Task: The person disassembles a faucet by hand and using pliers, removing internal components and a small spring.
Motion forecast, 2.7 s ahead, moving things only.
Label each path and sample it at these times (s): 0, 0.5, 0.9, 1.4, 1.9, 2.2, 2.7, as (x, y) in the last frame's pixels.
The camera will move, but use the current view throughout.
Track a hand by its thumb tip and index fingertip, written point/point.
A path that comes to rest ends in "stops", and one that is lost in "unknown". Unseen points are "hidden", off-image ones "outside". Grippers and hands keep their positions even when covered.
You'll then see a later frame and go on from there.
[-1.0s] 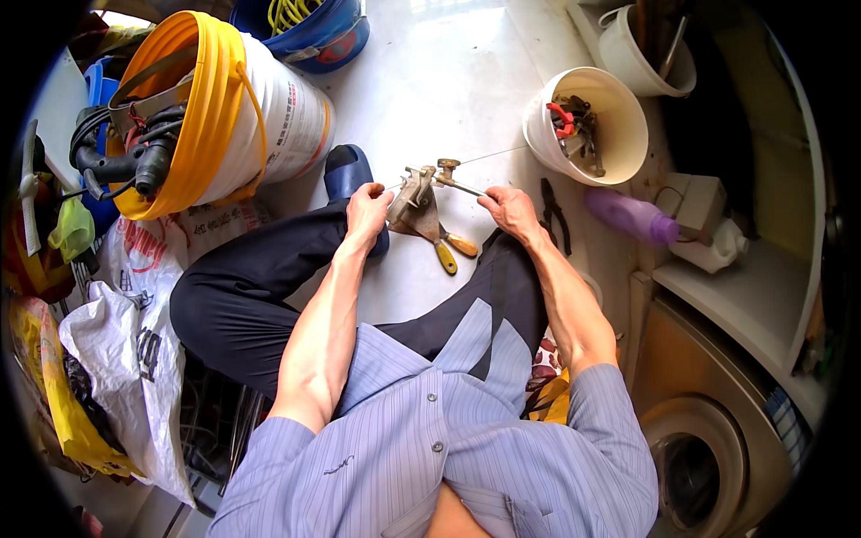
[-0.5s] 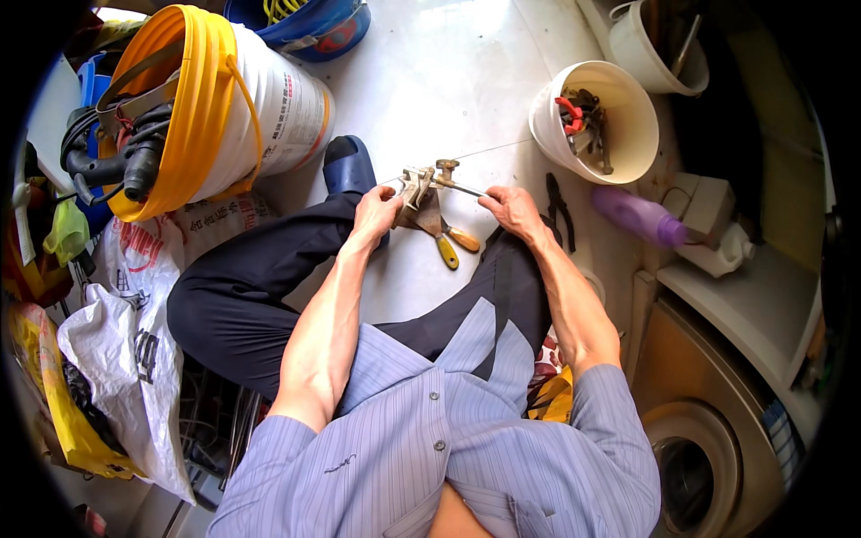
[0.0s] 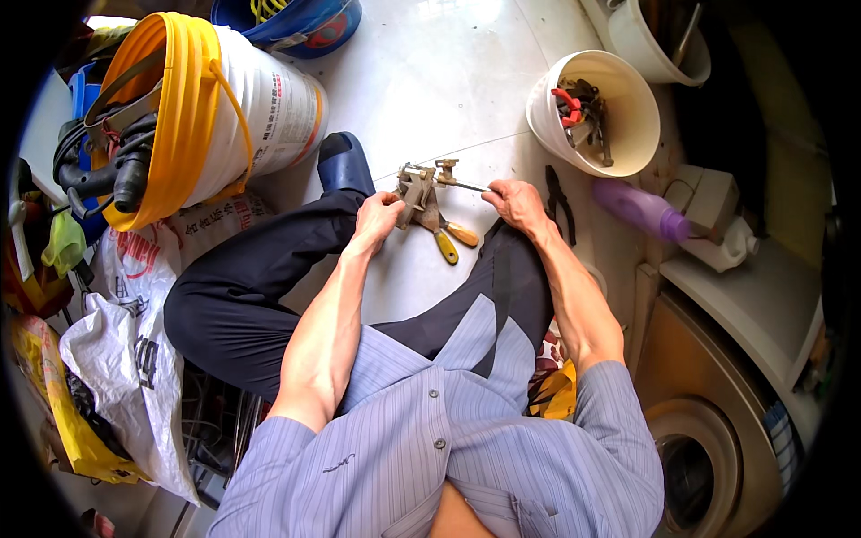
metal faucet with valve wheel and long spout: (428, 179) (426, 180) (425, 185) (433, 160) (408, 154) (405, 160) (419, 173)
left hand: (400, 205)/(396, 202) (400, 203)/(395, 199) (410, 203)/(409, 203) (413, 178)/(420, 178) (387, 183)/(397, 179) (379, 196)/(393, 194) (384, 212)/(410, 211)
right hand: (484, 194)/(493, 195) (484, 196)/(491, 197) (486, 199)/(490, 198) (501, 183)/(505, 175) (414, 193)/(412, 188) (423, 205)/(421, 191) (425, 225)/(419, 214)

